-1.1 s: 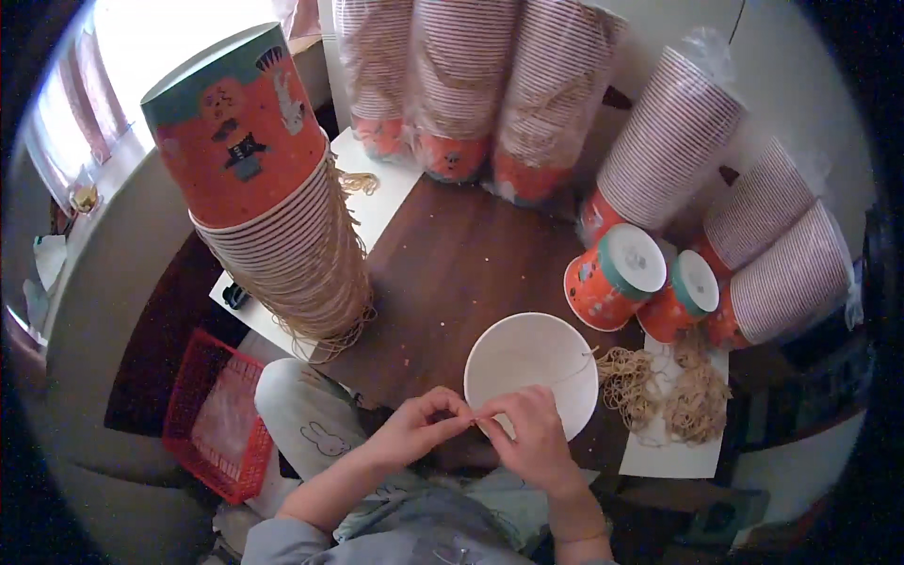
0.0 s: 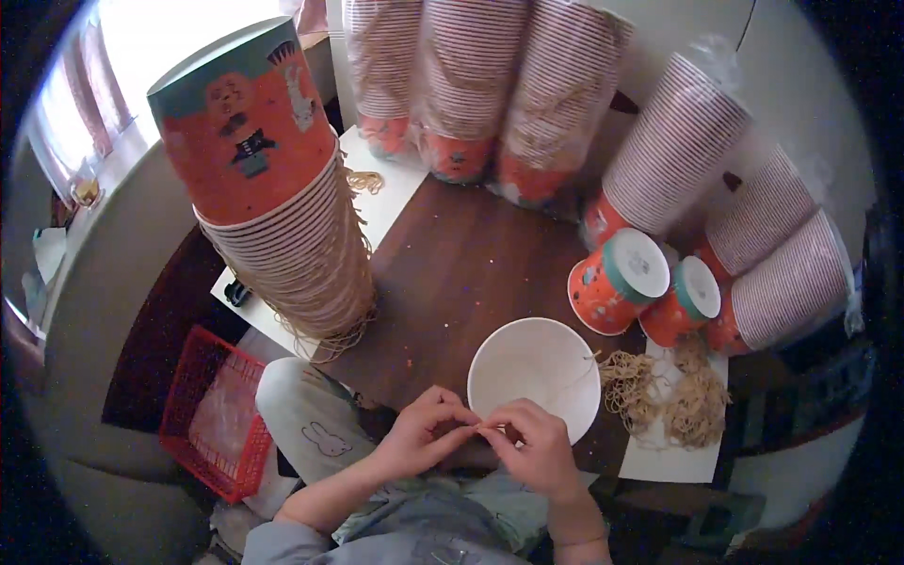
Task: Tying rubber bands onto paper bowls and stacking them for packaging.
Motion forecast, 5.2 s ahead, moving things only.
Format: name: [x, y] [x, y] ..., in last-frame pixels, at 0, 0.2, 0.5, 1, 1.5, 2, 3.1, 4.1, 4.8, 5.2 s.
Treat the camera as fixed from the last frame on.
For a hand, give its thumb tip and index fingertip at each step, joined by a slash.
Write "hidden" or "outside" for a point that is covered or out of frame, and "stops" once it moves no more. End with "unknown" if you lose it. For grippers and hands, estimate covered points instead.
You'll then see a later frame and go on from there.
thin tan string handle: [480, 427] [477, 423] [476, 422] [482, 428] [482, 428] [481, 431] [482, 435] [486, 425] [482, 450] [467, 468]
left hand: [466, 430]/[476, 419] [467, 428]/[469, 423] [463, 425]/[460, 418] [474, 439]/[474, 428] [476, 427]/[478, 422] [470, 418]/[472, 415] [466, 438]/[465, 426] [467, 436]/[465, 421] [466, 428]/[467, 419] [451, 400]/[452, 400]
right hand: [485, 429]/[489, 424] [488, 429]/[496, 421] [493, 429]/[499, 424] [489, 434]/[498, 427] [488, 436]/[494, 428] [493, 439]/[499, 434] [491, 437]/[496, 418] [501, 428]/[521, 409] [497, 465]/[508, 453] [484, 503]/[485, 499]

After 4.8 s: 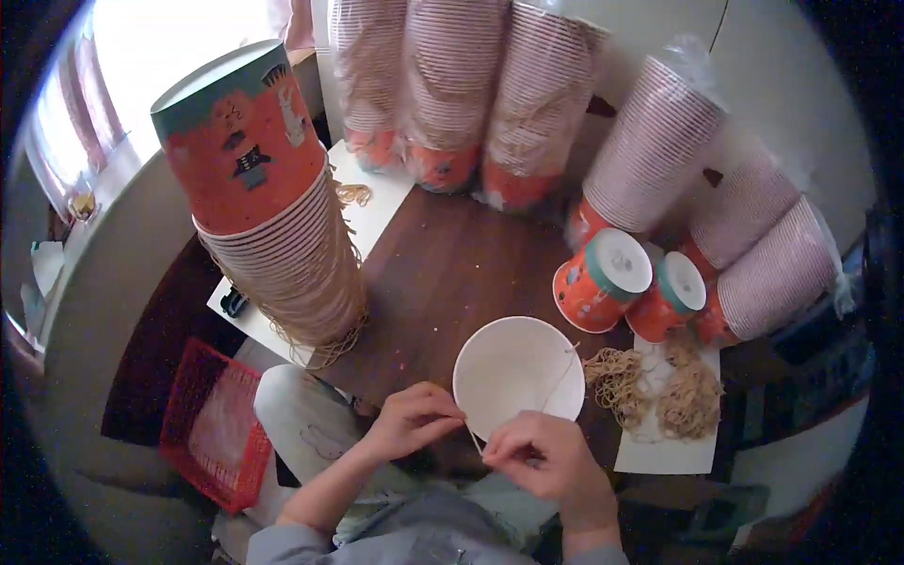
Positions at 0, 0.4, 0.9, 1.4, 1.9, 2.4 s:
orange paper bucket with white inside: [518, 379] [517, 384] [524, 383] outside [238, 94] [222, 117]
thin tan string handle: [476, 444] [462, 463] [435, 477] [186, 157] [221, 249] hidden
left hand: [460, 425]/[461, 416] [445, 397]/[446, 399] [448, 398]/[450, 410] [133, 79]/[121, 83] [186, 161]/[183, 139] [162, 139]/[142, 90]
right hand: [490, 455]/[499, 442] [479, 495]/[480, 490] [457, 514]/[457, 508] [278, 268]/[238, 227] [271, 282]/[252, 255] [394, 402]/[386, 382]

